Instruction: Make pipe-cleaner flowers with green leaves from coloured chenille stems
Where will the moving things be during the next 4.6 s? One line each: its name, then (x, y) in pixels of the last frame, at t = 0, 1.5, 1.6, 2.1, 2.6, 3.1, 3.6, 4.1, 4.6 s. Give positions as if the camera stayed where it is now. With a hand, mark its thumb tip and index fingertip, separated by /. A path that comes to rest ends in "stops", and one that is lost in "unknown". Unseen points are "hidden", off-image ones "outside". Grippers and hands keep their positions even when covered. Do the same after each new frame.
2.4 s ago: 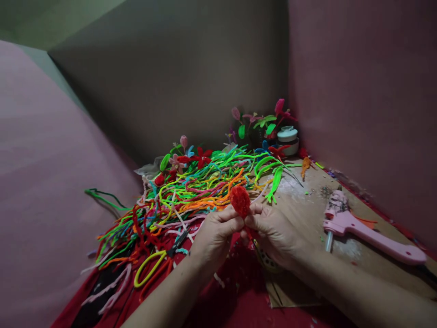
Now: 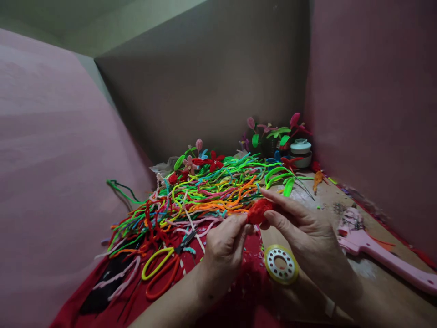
red pipe-cleaner flower bud on stem: (259, 212) (254, 211) (244, 203) (233, 204) (230, 203) (219, 197) (222, 197) (226, 200) (228, 202)
yellowish tape roll with white core: (281, 263) (281, 263) (281, 263) (278, 266) (264, 239) (249, 231) (255, 229) (256, 229) (255, 232)
left hand: (248, 229)/(259, 225) (241, 223)/(246, 232) (239, 217)/(240, 231) (236, 217)/(237, 226) (234, 216)/(240, 221) (223, 207)/(227, 217) (223, 207)/(226, 212) (229, 212)/(239, 213) (231, 214)/(238, 217)
right hand: (266, 213)/(261, 193) (259, 213)/(254, 196) (265, 214)/(259, 196) (283, 278)/(261, 244) (267, 249)/(260, 210) (250, 236)/(245, 205) (259, 223)/(247, 216) (262, 214)/(244, 211) (260, 218)/(245, 211)

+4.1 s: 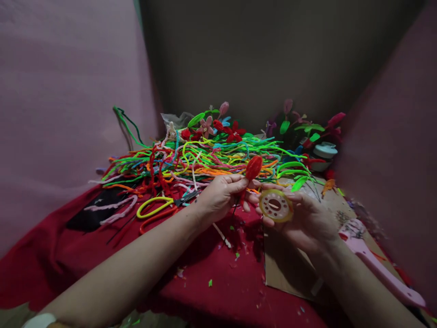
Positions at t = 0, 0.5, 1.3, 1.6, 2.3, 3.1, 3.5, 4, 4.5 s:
red pipe-cleaner flower bud on stem: (253, 169) (255, 171) (257, 170) (247, 167) (269, 186) (272, 188) (276, 189) (280, 190) (282, 189)
yellowish tape roll with white core: (276, 205) (277, 207) hidden hidden hidden hidden (276, 224) stops
left hand: (255, 181)/(261, 186) (256, 183)/(260, 189) (255, 180)/(259, 189) (245, 181)/(249, 186) (267, 196)/(262, 209) (271, 199)/(265, 201) (274, 200)/(265, 200) (269, 201)/(265, 205) (269, 200)/(266, 204)
right hand: (284, 194)/(264, 186) (283, 197)/(267, 187) (268, 200)/(265, 202) (275, 201)/(267, 198) (265, 201)/(267, 208) (264, 200)/(263, 206) (264, 202)/(267, 209) (267, 200)/(266, 207) (269, 200)/(268, 197)

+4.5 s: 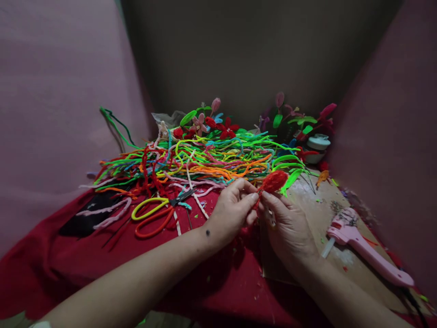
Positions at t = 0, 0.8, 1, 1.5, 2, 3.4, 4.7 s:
left hand: (262, 194)/(259, 198) (255, 204)/(255, 200) (253, 203)/(254, 202) (256, 204)/(254, 203) (262, 201)/(254, 204) (261, 203)/(265, 209) (263, 209)/(268, 189)
right hand: (262, 194)/(261, 191) (261, 197)/(258, 189) (262, 197)/(258, 191) (261, 197)/(258, 191) (264, 194)/(259, 193) (266, 195)/(263, 191) (269, 195)/(272, 193)

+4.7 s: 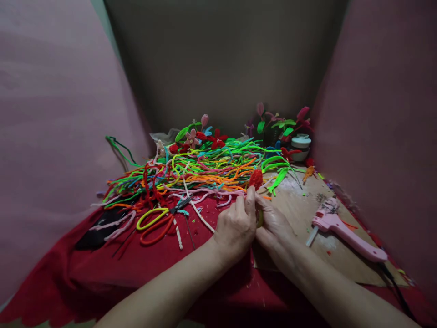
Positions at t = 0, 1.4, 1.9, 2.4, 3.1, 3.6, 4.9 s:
left hand: (248, 207)/(251, 189) (246, 205)/(251, 195) (245, 208)/(251, 192) (243, 201)/(246, 194) (242, 200)/(244, 197) (242, 205)/(245, 210) (241, 205)/(245, 200)
right hand: (251, 194)/(254, 192) (250, 196)/(254, 192) (251, 196)/(253, 192) (252, 197)/(249, 193) (252, 200)/(250, 196) (251, 200)/(245, 196) (246, 201)/(244, 197)

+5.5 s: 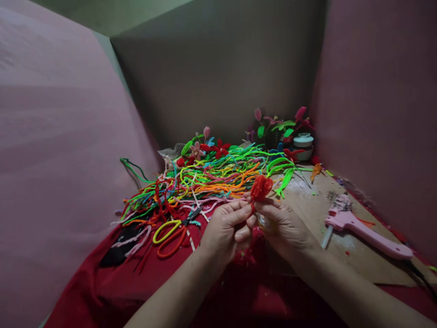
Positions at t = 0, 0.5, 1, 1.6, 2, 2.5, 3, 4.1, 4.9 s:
red pipe-cleaner flower bud on stem: (261, 189) (258, 180) (254, 175) (250, 178) (251, 180) (249, 185) (251, 184) (248, 176) (257, 176)
yellowish tape roll with white core: (264, 221) (261, 213) (257, 204) (252, 203) hidden hidden hidden hidden hidden
left hand: (253, 205)/(251, 217) (251, 205)/(252, 200) (243, 194)/(248, 196) (244, 195)/(243, 204) (241, 196)/(238, 180) (252, 189)/(253, 184) (256, 188)/(255, 188) (254, 179)/(251, 184) (245, 200)/(250, 195)
right hand: (255, 204)/(252, 200) (253, 195)/(253, 188) (247, 187)/(247, 184) (243, 192)/(245, 198) (245, 192)/(240, 183) (244, 195)/(238, 189) (246, 196)/(241, 191) (248, 191)/(241, 194) (250, 187)/(248, 185)

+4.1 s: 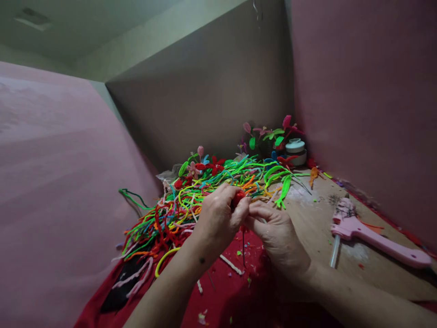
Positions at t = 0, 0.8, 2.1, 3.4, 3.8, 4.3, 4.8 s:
red pipe-cleaner flower bud on stem: (240, 197) (252, 193) (242, 187) (246, 195) (243, 198) (246, 200) (249, 201)
left hand: (246, 199)/(245, 204) (243, 220)/(248, 213) (241, 213)/(244, 215) (246, 218)/(248, 219) (243, 217)/(242, 228) (240, 218)/(243, 227) (248, 218)/(245, 232)
right hand: (241, 214)/(235, 216) (245, 207)/(244, 205) (241, 200)/(239, 201) (245, 214)/(245, 211) (239, 218)/(236, 207) (244, 216)/(241, 215) (246, 216)/(246, 214)

